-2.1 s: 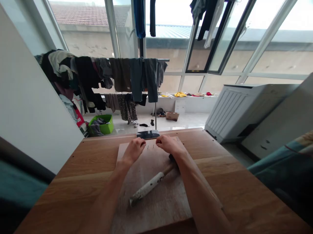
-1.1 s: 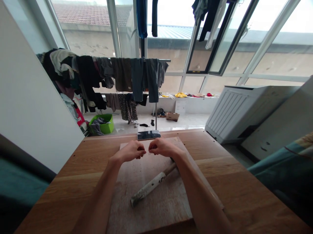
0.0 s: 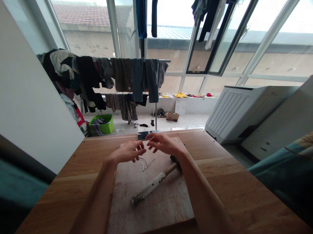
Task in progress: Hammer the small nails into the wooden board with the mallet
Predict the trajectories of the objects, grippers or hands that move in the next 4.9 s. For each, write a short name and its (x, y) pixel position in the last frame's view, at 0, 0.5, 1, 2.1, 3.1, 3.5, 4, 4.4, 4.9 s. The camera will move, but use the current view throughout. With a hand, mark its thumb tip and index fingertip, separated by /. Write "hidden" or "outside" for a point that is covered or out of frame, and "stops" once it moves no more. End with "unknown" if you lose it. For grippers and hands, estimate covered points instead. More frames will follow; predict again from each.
rubber mallet with white handle: (157, 180) (157, 180) (157, 180) (157, 180) (162, 195) (182, 191) (176, 167) (179, 160) (179, 161)
pale wooden board: (152, 178) (152, 178) (152, 178) (135, 184) (148, 182) stops
left hand: (148, 150)/(143, 152) (134, 176)/(136, 170) (124, 210)/(123, 188) (101, 213)/(100, 194) (121, 223)/(121, 192) (137, 187)/(134, 167) (164, 172)/(160, 156) (171, 167)/(172, 156) (158, 164)/(157, 161)
right hand: (148, 144)/(145, 141) (173, 141)/(169, 137) (198, 189)/(195, 176) (174, 196)/(170, 186) (159, 186)/(158, 189) (174, 174)/(180, 169) (166, 156)/(165, 152) (169, 147)/(169, 147) (170, 148)/(169, 148)

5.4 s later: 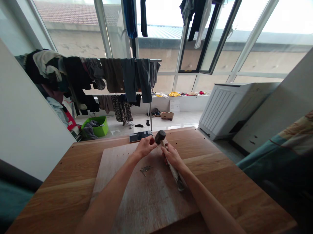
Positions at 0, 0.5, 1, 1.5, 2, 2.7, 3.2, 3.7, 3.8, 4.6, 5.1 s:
left hand: (155, 146)/(154, 146) (156, 146)/(159, 144) (157, 146)/(159, 145) (157, 147)/(158, 143) (156, 147)/(158, 140) (156, 147)/(157, 140) (157, 148)/(157, 141) (150, 157)/(150, 154) (148, 162)/(147, 160) (152, 149)/(152, 148) (151, 145)/(151, 145)
right hand: (161, 148)/(162, 148) (162, 147)/(162, 148) (168, 146)/(170, 145) (167, 146)/(167, 144) (163, 150)/(163, 148) (163, 151)/(162, 149) (166, 149)/(165, 147) stops

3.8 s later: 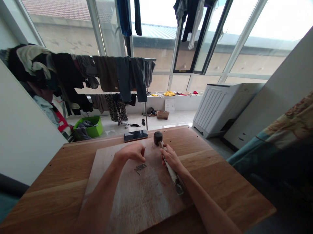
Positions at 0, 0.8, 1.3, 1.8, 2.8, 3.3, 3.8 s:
rubber mallet with white handle: (168, 164) (168, 164) (168, 164) (166, 163) (162, 167) (163, 165) (168, 168)
small metal nail: hidden hidden hidden hidden hidden (141, 161) (137, 148)
left hand: (143, 160)/(142, 158) (147, 147)/(147, 147) (146, 144)/(145, 143) (146, 145)/(146, 145) (145, 147)/(146, 144) (140, 162)/(140, 158) (137, 148)/(137, 148)
right hand: (160, 149)/(160, 147) (160, 149)/(160, 147) (159, 149)/(160, 147) (157, 150)/(158, 144) (152, 153)/(151, 149) (156, 150)/(154, 147) (156, 148)/(159, 150)

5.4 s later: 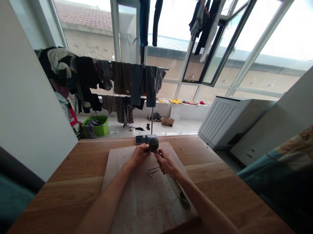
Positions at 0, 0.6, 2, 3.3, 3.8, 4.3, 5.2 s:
rubber mallet with white handle: (169, 174) (174, 177) (174, 180) (163, 174) (177, 182) (181, 185) (177, 185)
small metal nail: hidden hidden hidden hidden hidden (157, 169) (140, 152)
left hand: (148, 153)/(153, 153) (151, 154)/(150, 152) (145, 153)/(147, 154) (145, 154)/(147, 154) (151, 156)/(150, 155) (154, 166)/(154, 167) (139, 152)/(141, 152)
right hand: (154, 153)/(156, 156) (160, 155)/(160, 157) (161, 159)/(159, 160) (149, 155)/(150, 157) (161, 160)/(161, 162) (166, 163)/(166, 167) (163, 163)/(164, 165)

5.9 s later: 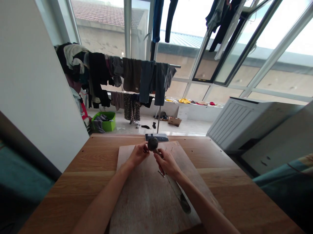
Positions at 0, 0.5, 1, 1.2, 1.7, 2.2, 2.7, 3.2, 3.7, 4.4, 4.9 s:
rubber mallet with white handle: (169, 175) (185, 184) (187, 189) (187, 188) (186, 188) (183, 186) (163, 176) (185, 184) (189, 188) stops
small metal nail: hidden hidden (158, 169) (147, 159) (143, 151) stops
small metal nail: hidden hidden hidden hidden hidden hidden hidden (166, 167) (170, 168) (140, 150) (141, 151)
left hand: (148, 153)/(151, 148) (153, 155)/(153, 152) (153, 170)/(155, 172) (143, 163)/(148, 163) (139, 151)/(142, 154) (144, 152)/(145, 153) (142, 153)/(145, 153) (151, 151)/(148, 147) (166, 170)/(167, 173) (136, 150)/(140, 151) (140, 153)/(144, 149)
right hand: (153, 153)/(154, 155) (168, 161)/(169, 163) (171, 164)/(171, 168) (171, 164)/(171, 167) (171, 164)/(171, 168) (167, 161)/(166, 164) (147, 154)/(149, 156) (167, 160)/(168, 163) (173, 163)/(174, 167) stops

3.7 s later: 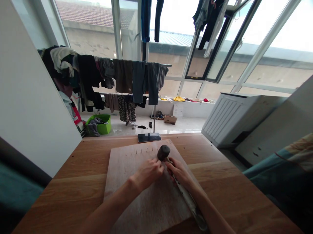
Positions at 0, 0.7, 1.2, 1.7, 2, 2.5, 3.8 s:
rubber mallet with white handle: (180, 185) (180, 185) (180, 185) (166, 182) (150, 175) (163, 179) (173, 186)
small metal nail: (160, 167) (131, 151) (132, 153) (131, 152) (130, 153) hidden (132, 153)
small metal nail: (147, 169) (147, 169) (147, 169) (147, 169) (147, 169) (147, 169) (123, 154)
left hand: (158, 169)/(159, 172) (128, 152)/(132, 153) (131, 154)/(136, 150) (133, 154)/(133, 151) (132, 154)/(133, 150) (134, 155)/(132, 147) (123, 155)/(125, 157)
right hand: (164, 162)/(166, 166) (164, 163)/(165, 165) (165, 162)/(165, 165) (149, 158)/(150, 160) (134, 155)/(137, 158) (144, 156)/(145, 158) (157, 163)/(158, 167)

